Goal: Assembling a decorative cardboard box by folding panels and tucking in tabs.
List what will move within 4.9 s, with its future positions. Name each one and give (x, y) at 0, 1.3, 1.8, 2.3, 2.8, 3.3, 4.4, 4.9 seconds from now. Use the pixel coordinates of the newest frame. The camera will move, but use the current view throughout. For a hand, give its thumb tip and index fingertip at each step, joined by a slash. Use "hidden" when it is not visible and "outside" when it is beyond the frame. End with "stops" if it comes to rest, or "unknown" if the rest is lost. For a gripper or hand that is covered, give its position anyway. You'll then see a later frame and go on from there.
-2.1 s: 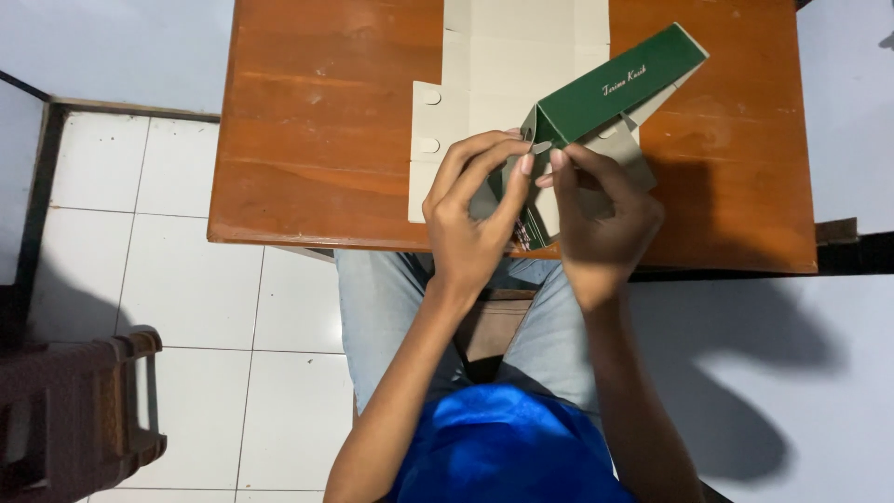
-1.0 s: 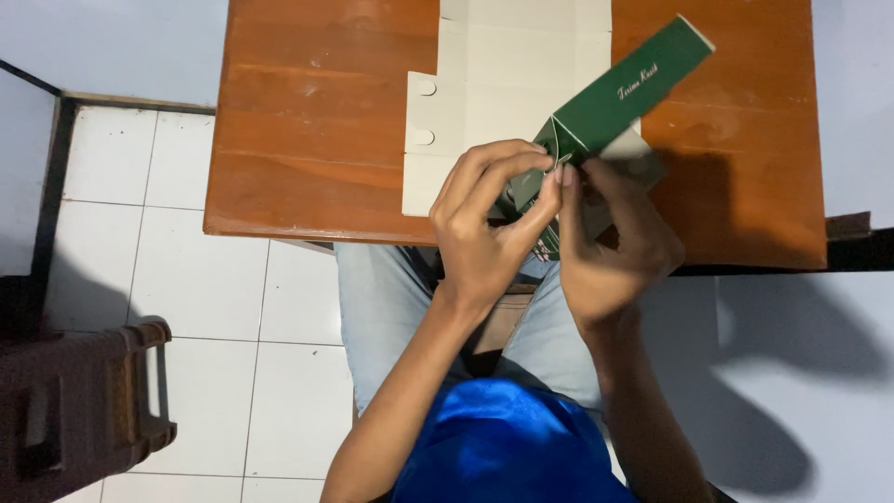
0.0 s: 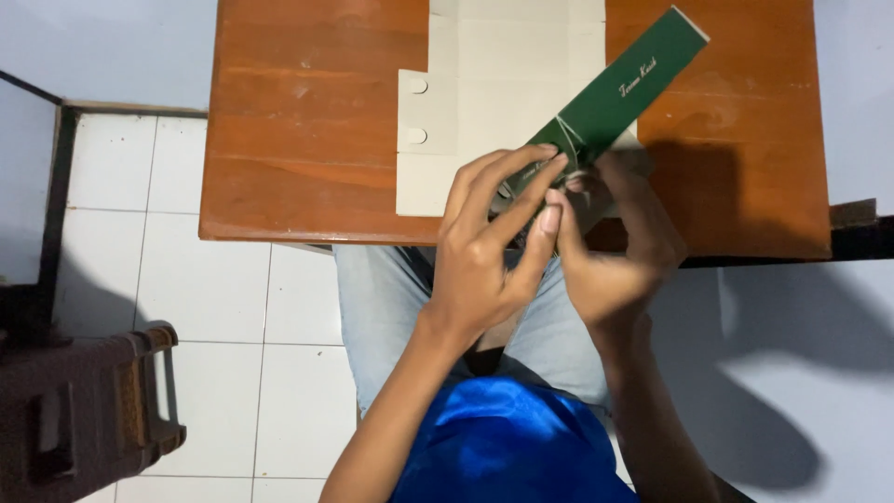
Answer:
green decorative cardboard box: (594, 142) (670, 132) (564, 151) (545, 119) (541, 130) (549, 105) (535, 151) (532, 147)
left hand: (556, 203)/(565, 161) (722, 112)/(714, 55) (567, 163)/(553, 154) (487, 44)/(478, 69) (475, 63)/(446, 31) (477, 43)/outside (506, 197)/(517, 139) (499, 191)/(474, 111)
right hand: (562, 182)/(590, 157) (703, 103)/(716, 53) (558, 172)/(557, 165) (534, 219)/(541, 199) (667, 70)/(659, 77) (654, 50)/outside (552, 206)/(575, 149) (555, 203)/(615, 122)

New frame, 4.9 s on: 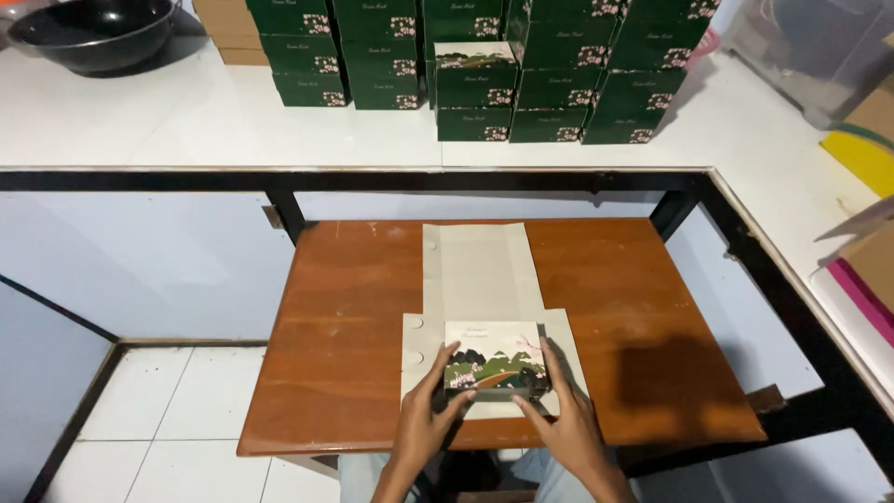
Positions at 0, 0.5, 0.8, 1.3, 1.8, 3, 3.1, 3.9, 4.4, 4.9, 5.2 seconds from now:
green decorative cardboard box: (494, 359) (443, 175) (461, 37) (479, 24) (485, 18) hidden hidden hidden hidden hidden hidden
left hand: (474, 391)/(452, 339) (422, 201)/(396, 174) (438, 49)/(404, 21) (462, 28)/(429, 11) (463, 38)/(404, 5) (474, 414)/(473, 393) (473, 389)/(466, 383) (458, 341)/(460, 307) (468, 347)/(460, 309) (470, 346)/(462, 311) (471, 360)/(468, 340)
right hand: (519, 399)/(545, 339) (600, 351)/(620, 318) (598, 351)/(614, 323) (596, 370)/(613, 339) (598, 356)/(615, 327) (539, 407)/(532, 392) (541, 379)/(540, 374) (458, 397)/(455, 352) (505, 388)/(500, 345) (530, 382)/(532, 340) (564, 398)/(562, 362)

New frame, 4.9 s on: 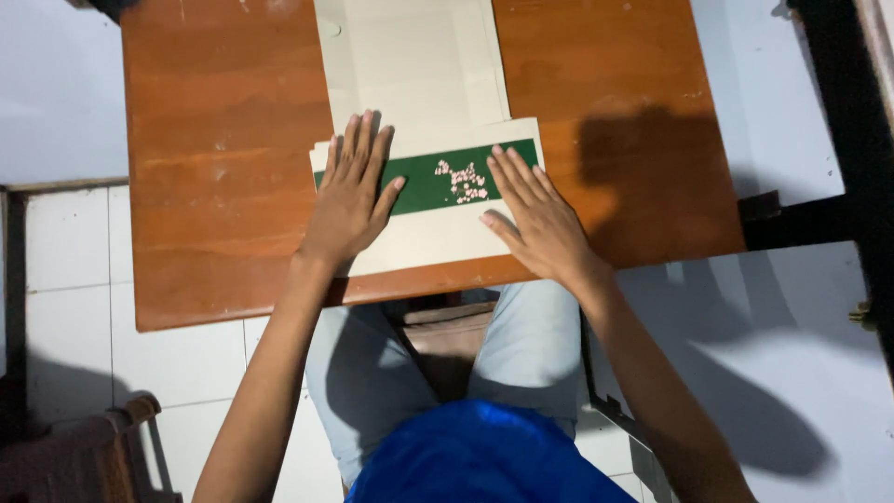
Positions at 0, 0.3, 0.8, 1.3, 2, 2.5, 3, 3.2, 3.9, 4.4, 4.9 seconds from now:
flat cream and green box blank: (420, 109) (423, 112) (427, 130) (422, 129) (423, 139) (419, 129) (426, 126) (432, 120) (432, 118) stops
left hand: (404, 179)/(389, 128) (402, 202)/(397, 174) (430, 288)/(426, 259) (445, 245)/(457, 200) (454, 244)/(462, 211) (451, 240)/(462, 209) (379, 247)/(379, 215) (339, 295)/(311, 263) (439, 301)/(420, 254) (428, 273)/(398, 228) (356, 252)/(330, 219)
right hand: (483, 218)/(488, 162) (525, 237)/(525, 192) (526, 276)/(543, 229) (473, 294)/(487, 242) (458, 278)/(471, 216) (466, 296)/(479, 234) (451, 295)/(451, 246) (449, 294)/(449, 245) (451, 294)/(458, 239) (442, 299)/(428, 256) (442, 298)/(430, 256)

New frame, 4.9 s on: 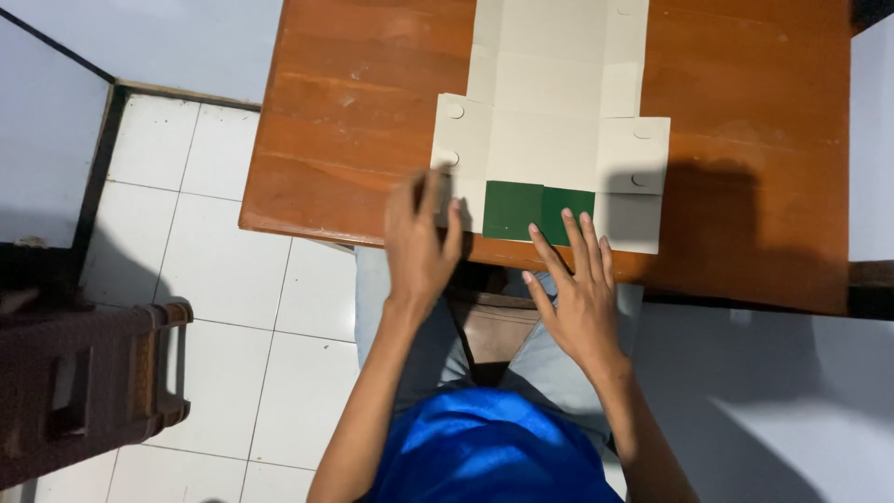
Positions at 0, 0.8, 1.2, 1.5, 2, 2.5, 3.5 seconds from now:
left hand: (460, 206)/(447, 167) (531, 170)/(531, 131) (528, 176)/(524, 124) (559, 177)/(527, 121) (564, 177)/(529, 121) (557, 171)/(528, 120) (547, 173)/(558, 132)
right hand: (525, 274)/(528, 230) (531, 274)/(529, 228) (531, 273)/(529, 229) (536, 268)/(538, 226) (612, 204)/(666, 169) (562, 203)/(575, 161) (559, 197)/(590, 144)

